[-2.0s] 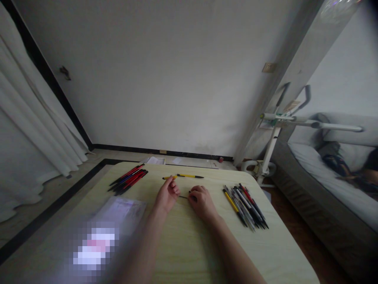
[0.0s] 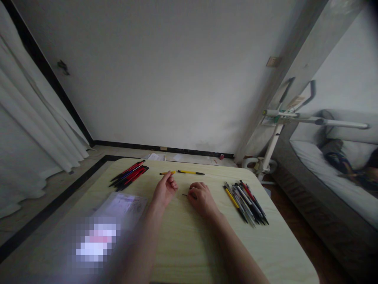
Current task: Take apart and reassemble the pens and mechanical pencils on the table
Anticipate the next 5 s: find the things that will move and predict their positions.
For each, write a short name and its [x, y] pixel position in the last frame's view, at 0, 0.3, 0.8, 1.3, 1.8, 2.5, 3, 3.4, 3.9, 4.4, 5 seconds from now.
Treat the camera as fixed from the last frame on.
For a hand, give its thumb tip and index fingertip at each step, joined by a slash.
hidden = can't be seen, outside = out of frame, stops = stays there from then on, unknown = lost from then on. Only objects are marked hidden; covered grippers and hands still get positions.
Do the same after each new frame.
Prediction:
right hand: [190, 194]/[189, 196] [192, 192]/[190, 193] [192, 193]/[191, 194] [192, 194]/[191, 193] [182, 208]/[183, 198] [198, 189]/[197, 189] [197, 191]/[196, 191] [195, 195]/[194, 196] [196, 198]/[196, 197] [195, 200]/[196, 199] [193, 205]/[194, 203]

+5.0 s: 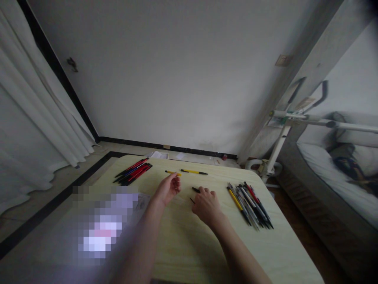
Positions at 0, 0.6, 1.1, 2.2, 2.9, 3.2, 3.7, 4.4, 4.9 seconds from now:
yellow pen barrel: [173, 173] [172, 173] [176, 175] [178, 175] [180, 176] [180, 175] [178, 175] [185, 180] [186, 180]
thin pen refill: [193, 201] [193, 200] [195, 198] [191, 185] [194, 182] [196, 182] [207, 178] [198, 182] [199, 182]
left hand: [177, 174]/[178, 177] [177, 174]/[178, 176] [180, 176]/[182, 177] [180, 176]/[182, 178] [181, 175]/[182, 177] [183, 176]/[184, 177] [184, 177]/[185, 178] [194, 183]/[195, 183] [193, 182]/[196, 181]
right hand: [196, 204]/[197, 202] [195, 203]/[197, 201] [199, 202]/[199, 200] [199, 183]/[194, 184] [199, 185]/[197, 181] [204, 182]/[200, 183] [214, 179]/[210, 177] [205, 182]/[201, 184] [203, 183]/[199, 184]

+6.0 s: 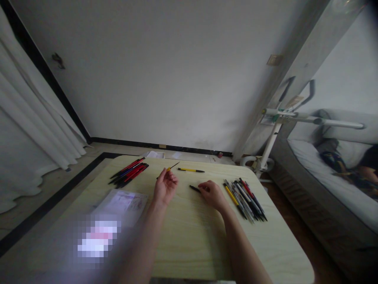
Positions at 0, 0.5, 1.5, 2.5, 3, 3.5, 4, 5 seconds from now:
yellow pen barrel: [164, 174] [171, 174] [176, 176] stops
thin pen refill: [174, 166] [183, 171] [189, 175] stops
left hand: [167, 170]/[168, 171] [175, 173]/[176, 174] [180, 175]/[181, 178] stops
right hand: [202, 189]/[199, 188] [201, 190]/[198, 188] [200, 191]/[199, 190] [201, 191]/[199, 190] [204, 191]/[200, 190] [204, 190]/[201, 190] [204, 188]/[203, 189] [206, 182]/[204, 182]

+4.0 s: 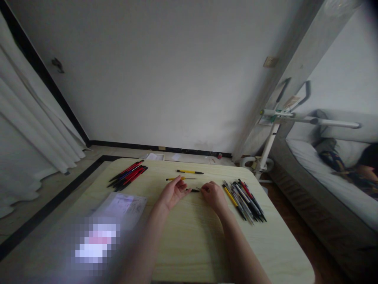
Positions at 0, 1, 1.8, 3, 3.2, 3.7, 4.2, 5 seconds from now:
left hand: [181, 178]/[182, 180] [180, 178]/[181, 180] [181, 177]/[181, 179] [182, 178]/[184, 179] [182, 178]/[184, 180] [184, 179]/[186, 180] [185, 180]/[188, 182] [189, 181]/[190, 182]
right hand: [204, 190]/[202, 191] [205, 184]/[203, 184] stops

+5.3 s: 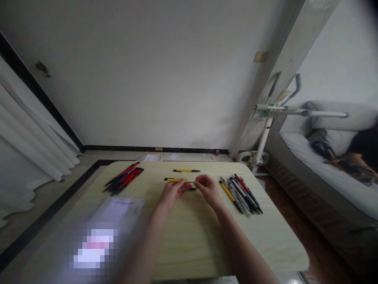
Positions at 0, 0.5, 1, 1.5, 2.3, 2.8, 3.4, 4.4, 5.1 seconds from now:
yellow pen barrel: [175, 180] [174, 180] [173, 179] [173, 178] [163, 177] stops
thin pen refill: [190, 181] [189, 182] [188, 182] [188, 181] [178, 175] [181, 175] [176, 173] [179, 175] [182, 176]
black pen grip with tip: [192, 189] [192, 189] [192, 189] [192, 189] [192, 189] [192, 189] [192, 189] [197, 176] [195, 177]
left hand: [185, 180]/[187, 181] [186, 180]/[186, 181] [185, 180]/[185, 180] [183, 179]/[184, 180] [174, 176]/[174, 175] [174, 176]/[175, 175] [170, 174]/[172, 174] [172, 174]/[173, 176] [173, 175]/[174, 176]
right hand: [196, 183]/[197, 180] [194, 183]/[198, 182] [194, 184]/[197, 183] [194, 183]/[196, 181] [227, 182]/[205, 180] [240, 194]/[208, 199] [202, 178]/[201, 176] [200, 179]/[199, 179] [200, 179]/[198, 178]

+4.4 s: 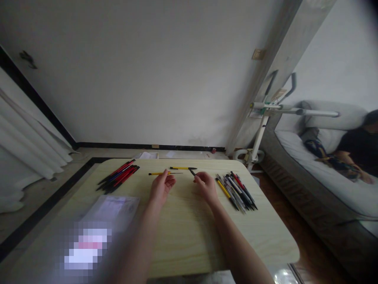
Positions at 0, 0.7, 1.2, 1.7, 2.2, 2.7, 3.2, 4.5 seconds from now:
yellow pen barrel: [159, 174] [160, 173] [161, 173] [164, 173] [168, 175] stops
black pen grip with tip: [194, 174] [191, 175] [190, 177] [187, 176] stops
left hand: [168, 172]/[169, 173] [170, 173]/[171, 174] [171, 173]/[172, 174] [174, 174]/[176, 175] [177, 176]/[180, 177] [178, 177]/[181, 177] [180, 178]/[183, 178] [179, 176]/[179, 175]

